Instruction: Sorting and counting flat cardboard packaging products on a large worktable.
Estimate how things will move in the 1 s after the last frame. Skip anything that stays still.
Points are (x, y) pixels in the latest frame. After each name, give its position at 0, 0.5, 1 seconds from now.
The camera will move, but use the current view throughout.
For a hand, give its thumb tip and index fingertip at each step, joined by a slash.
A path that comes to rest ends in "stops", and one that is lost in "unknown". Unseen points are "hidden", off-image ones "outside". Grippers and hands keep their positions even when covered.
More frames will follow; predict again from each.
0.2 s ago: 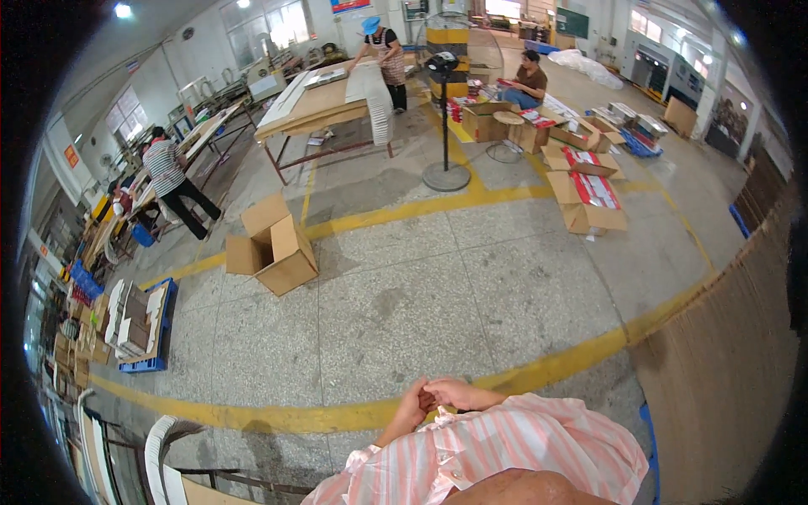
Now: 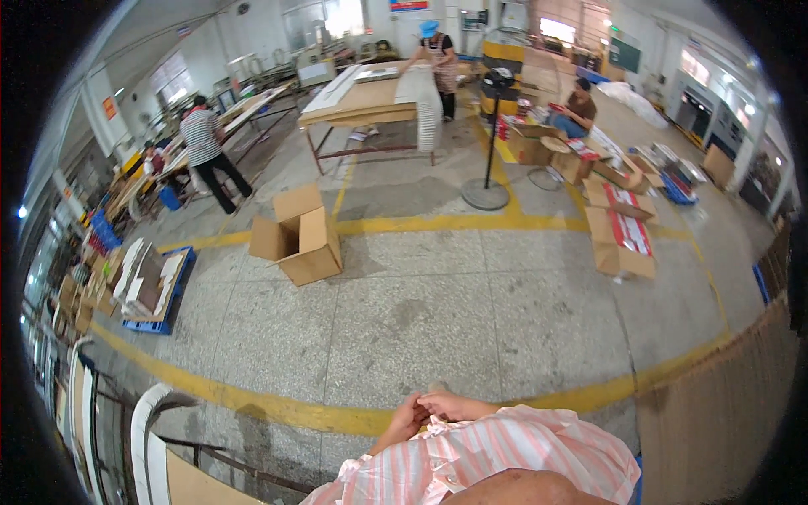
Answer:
left hand: (418, 393)/(430, 399) (364, 353)/(374, 355) (322, 369)/(329, 365)
right hand: (421, 400)/(414, 409) (371, 354)/(368, 368) (321, 366)/(320, 376)

